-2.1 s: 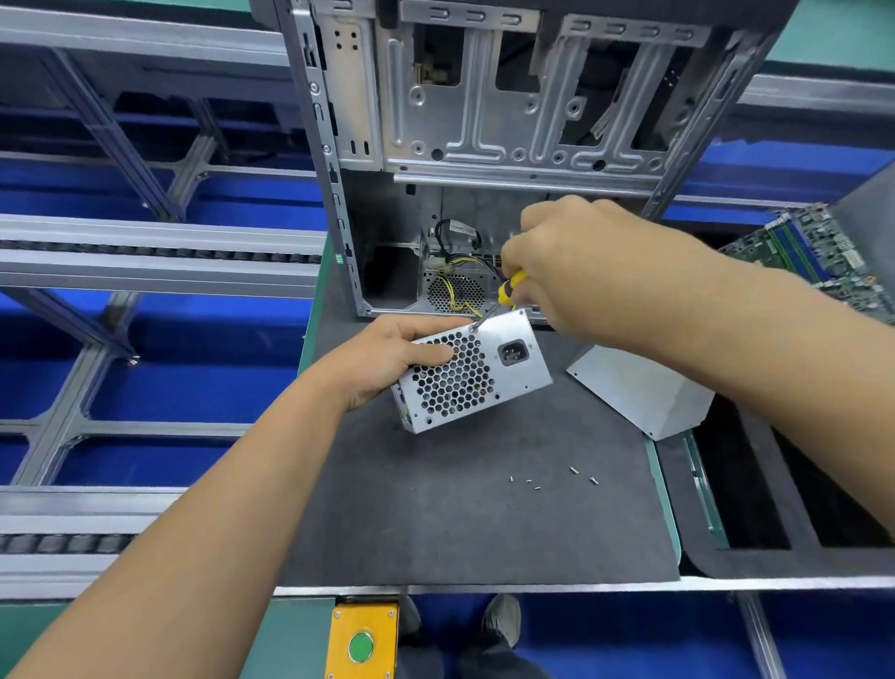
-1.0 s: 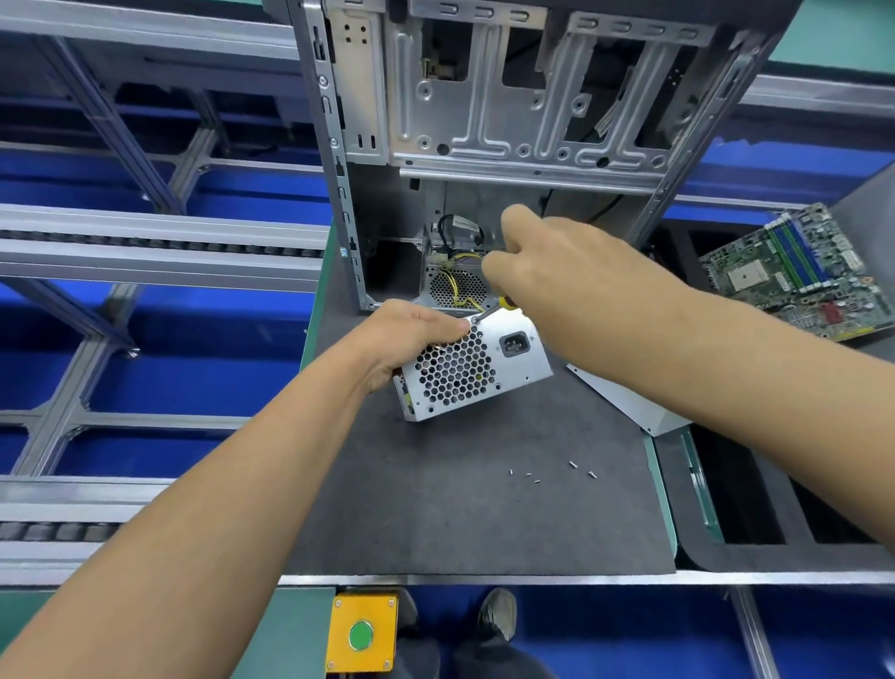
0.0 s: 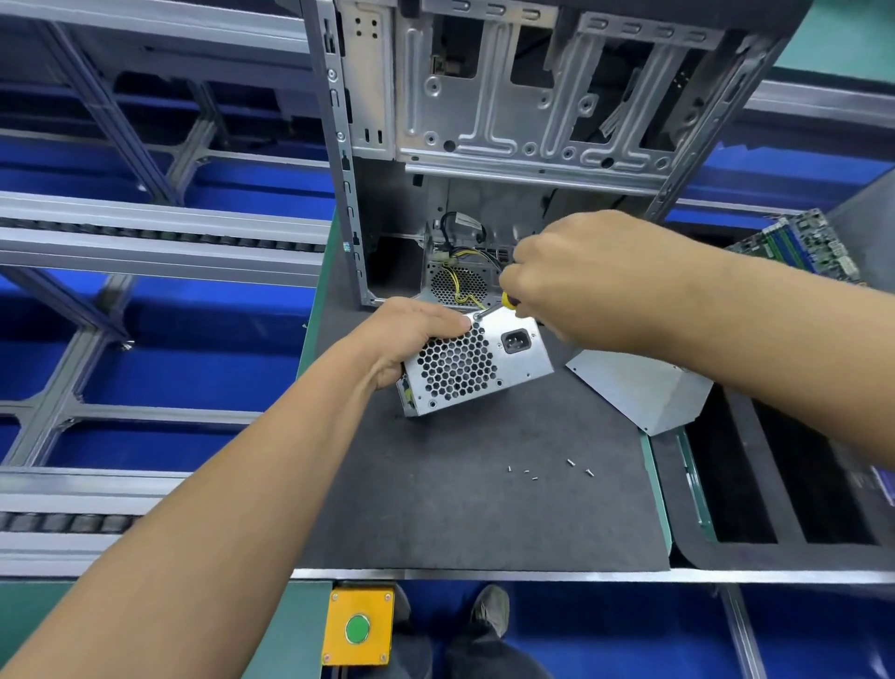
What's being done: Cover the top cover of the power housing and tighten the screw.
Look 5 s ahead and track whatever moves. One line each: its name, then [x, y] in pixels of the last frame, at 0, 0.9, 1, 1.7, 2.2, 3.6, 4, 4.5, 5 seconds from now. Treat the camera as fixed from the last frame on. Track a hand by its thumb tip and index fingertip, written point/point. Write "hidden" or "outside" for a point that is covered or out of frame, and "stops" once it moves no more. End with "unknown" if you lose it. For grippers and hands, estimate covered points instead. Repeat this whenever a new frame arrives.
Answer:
silver power supply housing: [474, 360] [485, 377] [485, 377] [487, 379] [484, 373] [482, 371] [492, 372] [482, 376] [464, 387]
yellow and black screwdriver: [508, 300] [519, 339] [539, 344] [545, 340] [531, 330] [607, 441] [614, 413] [540, 304] [468, 313]
small silver screw: [589, 473] [589, 473] [589, 473] [589, 473] [589, 473] hidden hidden [493, 337] hidden
left hand: [466, 332]/[467, 329] [477, 347]/[479, 343] [476, 348]/[479, 343] [480, 349]/[481, 343] [474, 340]/[478, 339] [437, 330]/[429, 368] [446, 327]/[413, 380] [440, 360]/[436, 349] [420, 376]/[426, 355]
right hand: [540, 293]/[543, 299] [543, 327]/[581, 350] [552, 322]/[571, 359] [538, 343]/[569, 357] [537, 325]/[562, 341] [582, 475]/[605, 469] [590, 434]/[603, 445] [491, 336]/[500, 331] [437, 341]/[444, 341]

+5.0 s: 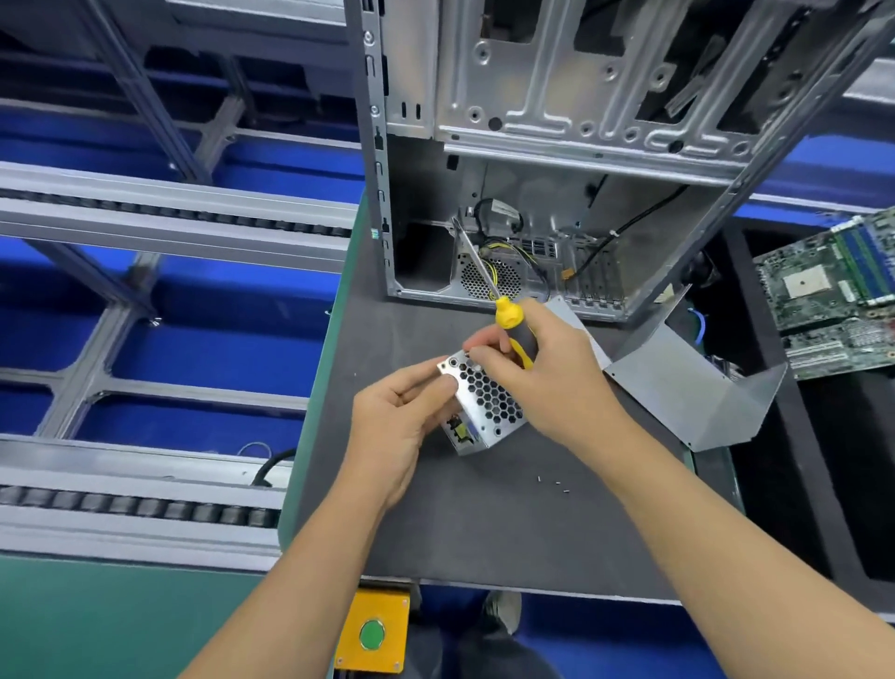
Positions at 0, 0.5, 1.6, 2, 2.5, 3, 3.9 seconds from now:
silver power supply housing: [498, 393] [489, 395] [493, 394] [512, 377] [518, 377] stops
yellow and black screwdriver: [508, 314] [468, 314] [453, 310] [517, 298] [530, 347] [503, 324] [453, 320]
left hand: [450, 379]/[457, 357] [450, 378]/[460, 361] [449, 362]/[464, 362] stops
right hand: [472, 343]/[480, 343] [457, 353]/[475, 345] [452, 348]/[472, 338] [523, 304]/[525, 306] [542, 350]/[536, 345] [505, 324]/[495, 311] [431, 262]/[481, 264]

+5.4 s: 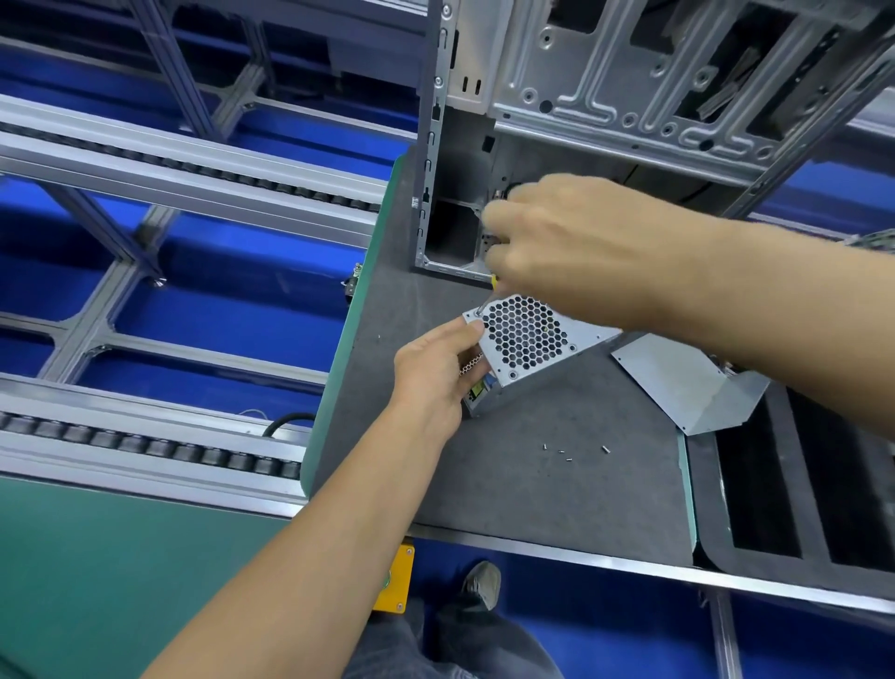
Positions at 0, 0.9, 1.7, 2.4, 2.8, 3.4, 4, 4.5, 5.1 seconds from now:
yellow and black screwdriver: [496, 283] [510, 267] [514, 264] [509, 287] [509, 294] hidden hidden [512, 281] [722, 326]
left hand: [485, 330]/[483, 324] [486, 331]/[484, 325] [485, 332]/[483, 326] [485, 331]/[486, 321] [491, 331]/[496, 320] [493, 331]/[498, 320] [509, 332]/[509, 331] [509, 329]/[510, 327] [483, 305]/[488, 307]
right hand: [511, 259]/[532, 272] [490, 236]/[531, 231] [510, 267]/[553, 258] [521, 260]/[556, 255] [531, 263]/[562, 251] [523, 259]/[538, 254] [518, 261]/[545, 251] [537, 272]/[557, 263] [673, 367]/[712, 395]

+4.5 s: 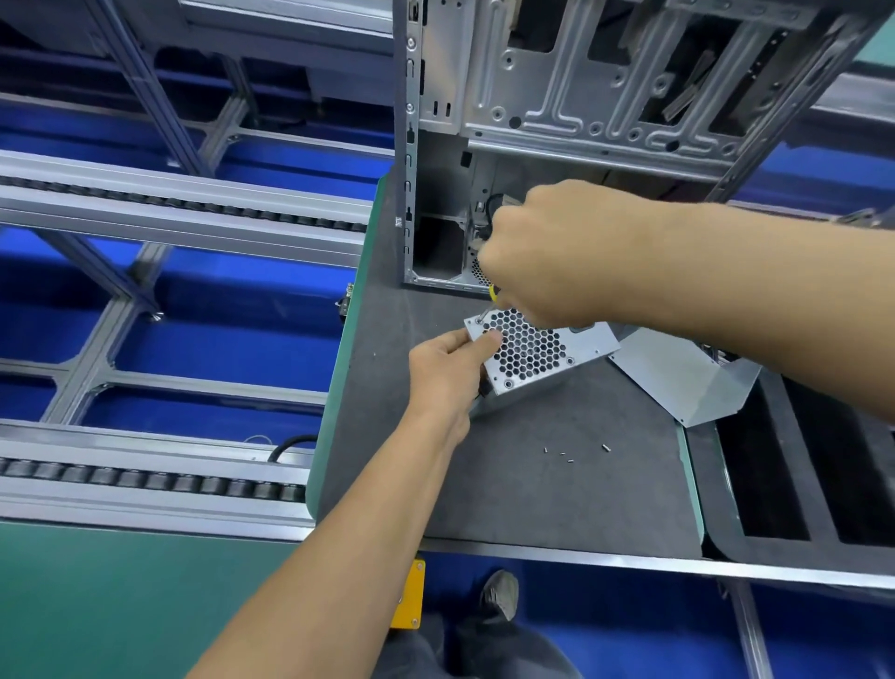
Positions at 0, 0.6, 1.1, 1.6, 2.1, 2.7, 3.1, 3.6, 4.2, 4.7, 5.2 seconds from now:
silver power supply housing: [538, 350] [535, 338] [533, 339] [531, 338] [527, 338] [534, 326] [534, 325] [533, 325] [534, 324] [534, 326] [533, 335]
yellow and black screwdriver: [494, 293] [705, 318] [620, 404] [676, 284] [575, 314] [506, 348] [493, 355] [471, 376] [504, 356] [510, 360] [575, 323]
left hand: [499, 337]/[500, 336] [471, 316]/[477, 318] [470, 313]/[475, 319] [473, 324]/[478, 324] [474, 329]/[473, 323] [471, 352]/[459, 342] [478, 369]/[477, 358] [475, 378]/[476, 359] [481, 365]/[474, 358] [481, 367]/[475, 356] [500, 368]/[477, 351]
right hand: [517, 281]/[533, 272] [662, 361]/[703, 385] [609, 441]/[629, 450] [620, 333]/[652, 338] [572, 345]/[609, 347] [513, 372]/[545, 379] [510, 374]/[536, 378] [524, 388]/[527, 377] [505, 374]/[540, 383] [506, 376]/[532, 388] [593, 332]/[599, 358]

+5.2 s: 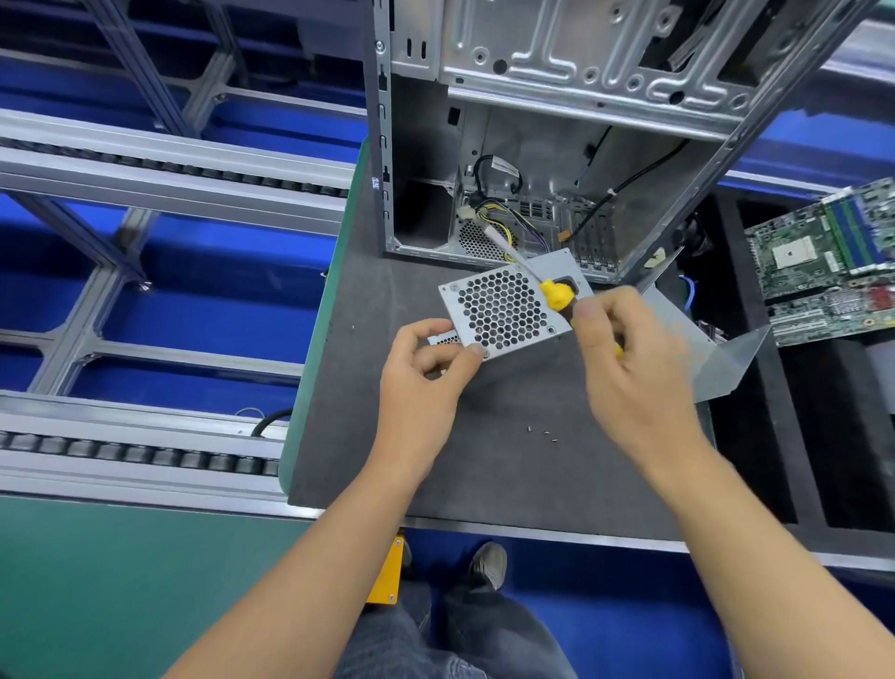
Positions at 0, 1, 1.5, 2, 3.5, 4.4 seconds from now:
silver power supply housing: [515, 308] [519, 307] [509, 307] [495, 309] [484, 309] [493, 312]
yellow and black screwdriver: [557, 294] [570, 345] [546, 325] [509, 310] [505, 332] [515, 315]
left hand: [478, 343]/[454, 325] [477, 346]/[463, 333] stops
right hand: [575, 305]/[582, 334] [592, 318]/[606, 351] [522, 298]/[571, 298] [485, 285]/[514, 279] [518, 301]/[531, 293] [525, 293]/[509, 301]

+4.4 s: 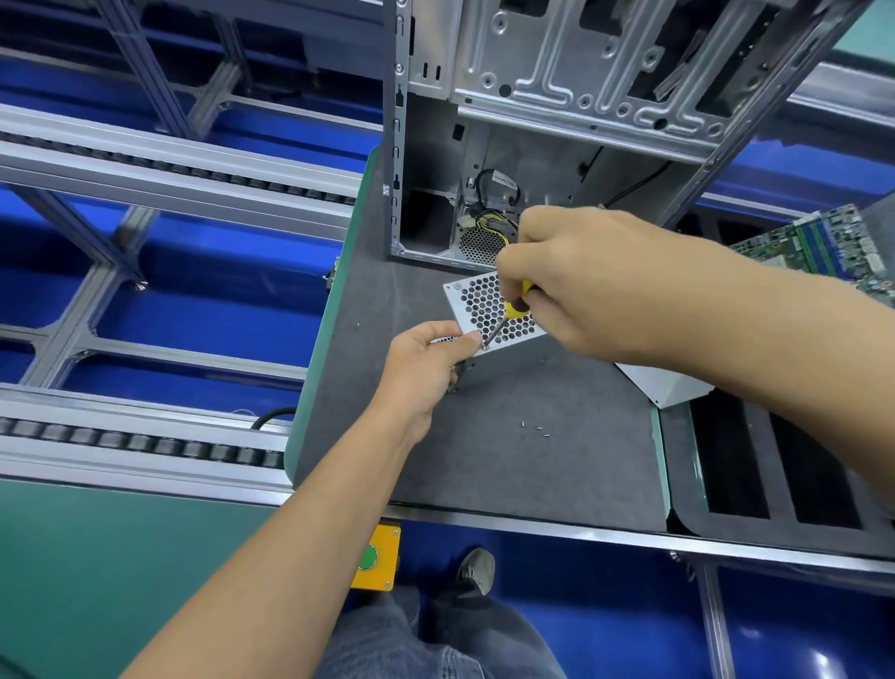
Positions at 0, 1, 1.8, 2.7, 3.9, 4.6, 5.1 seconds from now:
silver power supply housing: [492, 311] [500, 309] [503, 305] [498, 307] [503, 307] [498, 309] [511, 313]
yellow and black screwdriver: [516, 307] [522, 307] [531, 313] [519, 302] [527, 312] [524, 312] [518, 325]
left hand: [480, 332]/[465, 330] [477, 332]/[469, 332] [475, 330]/[467, 333] [478, 332]/[469, 334] [481, 334]/[469, 334] [468, 297]/[465, 330] [489, 313]/[467, 337]
right hand: [526, 287]/[511, 295] [520, 310]/[518, 285] [520, 292]/[573, 302] [516, 305]/[522, 279] [546, 302]/[573, 293] [554, 299]/[553, 298] [533, 309]/[578, 305]

